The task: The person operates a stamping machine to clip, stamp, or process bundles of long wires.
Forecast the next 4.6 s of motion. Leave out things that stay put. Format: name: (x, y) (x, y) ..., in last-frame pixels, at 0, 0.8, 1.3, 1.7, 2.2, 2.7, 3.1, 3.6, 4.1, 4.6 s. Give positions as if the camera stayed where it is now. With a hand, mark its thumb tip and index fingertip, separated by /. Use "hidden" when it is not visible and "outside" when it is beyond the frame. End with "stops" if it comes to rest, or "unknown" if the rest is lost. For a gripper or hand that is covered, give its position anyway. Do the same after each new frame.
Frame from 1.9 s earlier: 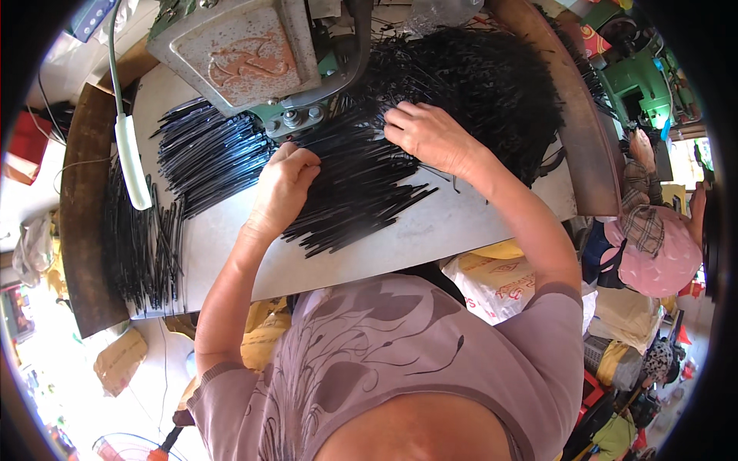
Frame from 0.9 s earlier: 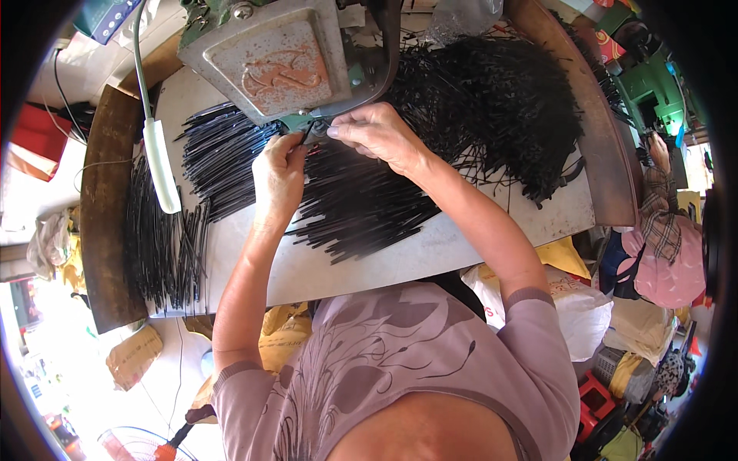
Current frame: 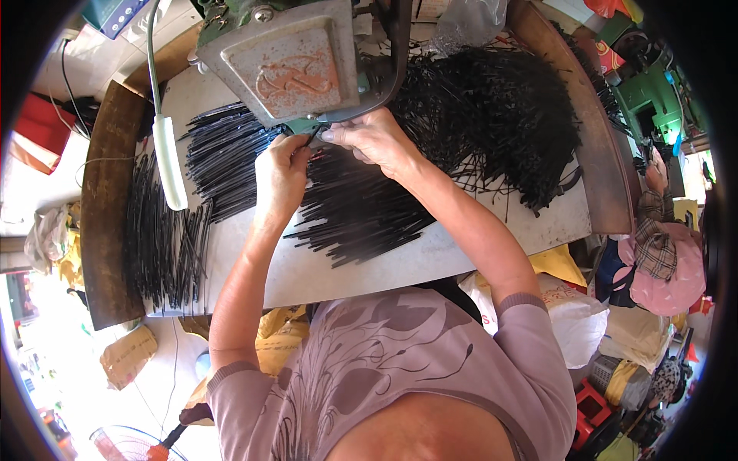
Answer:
short black metal strut: (311, 138) (357, 157) (382, 122) (391, 121) (397, 116) (394, 115) (391, 113) (388, 112) (349, 174) (358, 133)
black channel umbrella rib: hidden hidden (287, 147) (290, 140) (295, 147) (303, 147) (303, 147) (295, 149) (296, 203) (309, 156)
left hand: (306, 149)/(307, 138) (273, 197)/(273, 190) (275, 157)/(280, 149) (285, 146)/(287, 133) (297, 151)/(296, 141) (302, 150)/(303, 140) (302, 150)/(304, 142) (295, 155)/(298, 141) (302, 189)/(305, 197) (324, 175)/(312, 164)
right hand: (329, 137)/(333, 134) (342, 129)/(342, 138) (365, 118)/(363, 119) (362, 119)/(360, 119) (363, 117)/(361, 118) (359, 115)/(359, 116) (356, 114)/(356, 116) (368, 112)/(363, 113) (339, 165)/(348, 168) (360, 124)/(350, 125)

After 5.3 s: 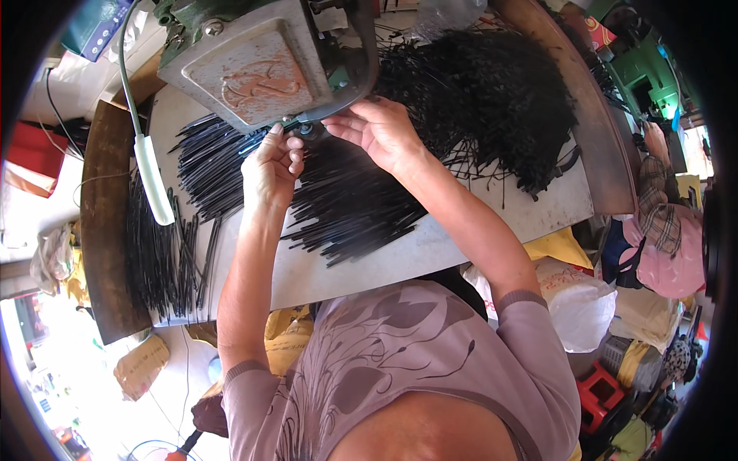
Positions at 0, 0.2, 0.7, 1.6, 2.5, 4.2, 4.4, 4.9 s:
black channel umbrella rib: (295, 127) (297, 126) (300, 128) (316, 185) (297, 207) (291, 205) (301, 198) (308, 198)
thin black rod with end tip: hidden hidden hidden hidden (328, 137) (368, 195) (353, 195) (341, 197)
left hand: (273, 125)/(289, 134) (273, 128)/(289, 135) (279, 130)/(292, 137) (287, 150)/(289, 146) (305, 154)/(297, 144) (301, 161)/(301, 169) (307, 152)/(305, 161) (308, 144)/(308, 153)
right hand: (348, 98)/(339, 98) (352, 99)/(341, 100) (354, 101)/(342, 105) (498, 122)/(492, 118) (347, 140)/(343, 128) (319, 141)/(322, 152) (313, 135)/(314, 147) (310, 134)/(309, 147)

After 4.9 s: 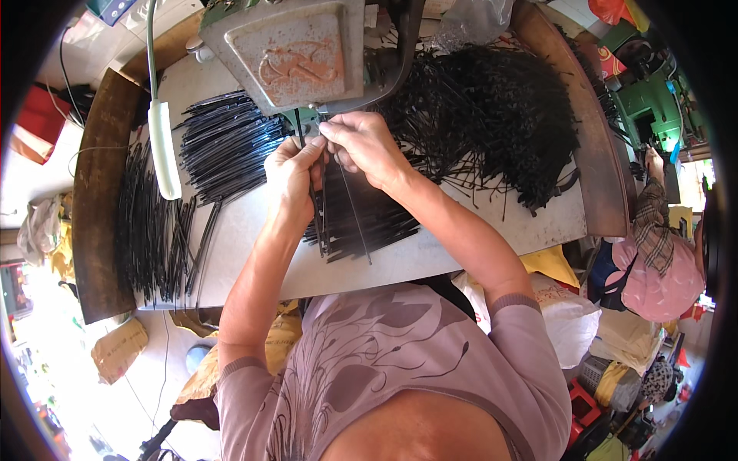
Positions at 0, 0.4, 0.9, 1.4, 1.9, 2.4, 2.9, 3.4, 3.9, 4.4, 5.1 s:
black channel umbrella rib: (315, 191) (315, 189) (263, 215) (169, 246) hidden hidden hidden hidden hidden hidden hidden
pile of assembled black umbrella ribs: (156, 230) (156, 230) (156, 230) (144, 217) (138, 226) (145, 225) stops
short black metal strut: hidden hidden hidden hidden hidden hidden hidden hidden (349, 151) (315, 136) (312, 128)
left hand: (321, 137)/(320, 146) (322, 134)/(313, 141) (280, 152)/(264, 150) (181, 250)/(174, 244) (174, 206)/(173, 191) (205, 209)/(191, 195) (233, 179)/(201, 163) (339, 163)/(342, 157) (343, 158)/(346, 143) (303, 146)/(304, 138) (306, 133)/(305, 131)
right hand: (325, 126)/(322, 139) (325, 125)/(322, 137) (400, 123)/(392, 124) (422, 115)/(415, 116) (436, 117)/(429, 117) (424, 119)/(418, 122) (440, 120)/(435, 118) (424, 153)/(418, 148) (399, 134)/(395, 127) (347, 132)/(346, 137) (341, 131)/(338, 135)

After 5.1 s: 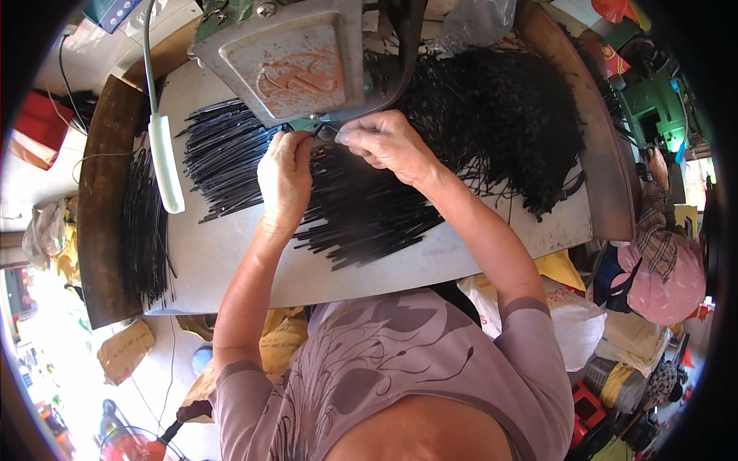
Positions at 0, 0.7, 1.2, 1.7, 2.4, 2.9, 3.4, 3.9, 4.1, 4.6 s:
short black metal strut: (315, 135) (349, 156) (395, 132) (404, 120) (400, 109) (395, 118) (380, 122) (338, 166) (329, 160) (321, 182)
black channel umbrella rib: hidden hidden hidden (296, 153) (300, 153) (285, 164) (284, 164) (310, 206) (308, 195) (310, 168)
left hand: (308, 140)/(307, 138) (347, 183)/(345, 169) (277, 180)/(276, 172) (292, 167)/(294, 144) (298, 165)/(301, 144) (283, 172)/(297, 139) (288, 167)/(288, 172) (331, 183)/(331, 189) (324, 179)/(325, 186) (313, 194)/(313, 185)
right hand: (343, 138)/(341, 141) (341, 133)/(346, 148) (384, 109)/(378, 119) (368, 116)/(364, 115) (358, 116)/(356, 113) (364, 117)/(366, 115) (376, 119)/(375, 119) (341, 162)/(341, 165) (339, 173)/(334, 161) (324, 207)/(318, 203)

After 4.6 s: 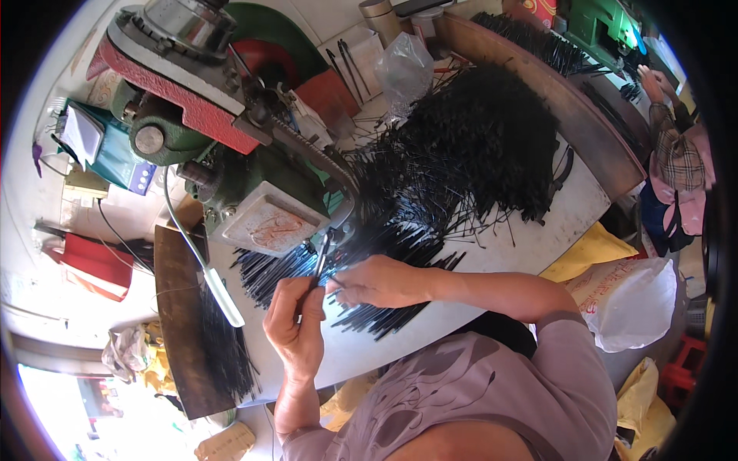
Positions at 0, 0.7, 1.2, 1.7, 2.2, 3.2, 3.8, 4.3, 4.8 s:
short black metal strut: (334, 280) (353, 280) (372, 243) (357, 218) hidden hidden hidden hidden hidden
black channel umbrella rib: (315, 277) (341, 292) (348, 280) (317, 245) (315, 239) (320, 239) (328, 240) (348, 283) (328, 298)
left hand: (323, 293)/(321, 287) (339, 296)/(344, 298) (361, 287)/(362, 289) (326, 251)/(337, 254) (308, 237)/(321, 240) (309, 239)/(322, 242) (306, 242)/(318, 244) (314, 257)/(318, 254) (332, 260)/(329, 249)
right hand: (341, 297)/(339, 295) (358, 293)/(359, 288) (361, 254)/(356, 256) (361, 201)/(356, 204) (355, 200)/(350, 203) (357, 203)/(351, 207) (356, 210)/(355, 217) (470, 180)/(465, 177) (350, 239)/(350, 236)

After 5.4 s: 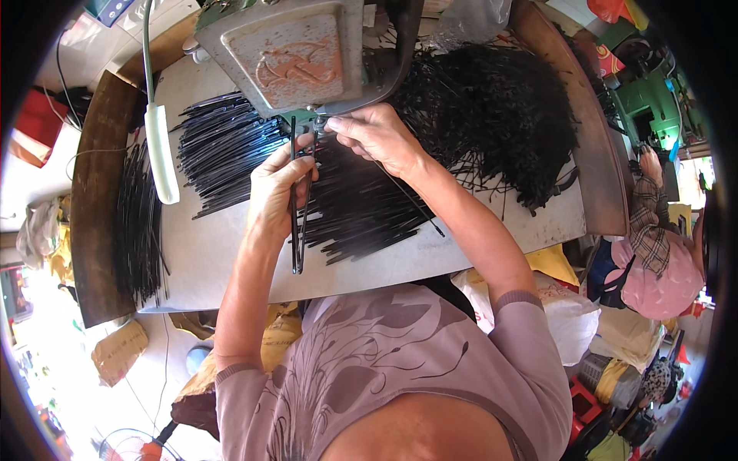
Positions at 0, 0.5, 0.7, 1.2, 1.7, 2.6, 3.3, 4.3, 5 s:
black channel umbrella rib: (296, 198) (299, 195) (299, 196) (311, 192) (312, 191) (210, 230) (176, 256) stops
thin black rod with end tip: (390, 177) (386, 180) (385, 185) (358, 197) (339, 194) (220, 237) hidden hidden hidden
left hand: (311, 158)/(310, 137) (313, 155)/(311, 135) (311, 155)/(312, 149) (319, 150)/(317, 162) (320, 139)/(310, 142) (220, 186)/(208, 170) (340, 183)/(339, 177) (303, 141)/(306, 131) (302, 137)/(305, 130)
right hand: (333, 121)/(327, 129) (329, 121)/(328, 132) (330, 123)/(329, 134) (329, 131)/(326, 143) (322, 128)/(320, 141) (445, 130)/(441, 132) (421, 140)/(416, 135) (338, 128)/(336, 132) (337, 125)/(339, 133)

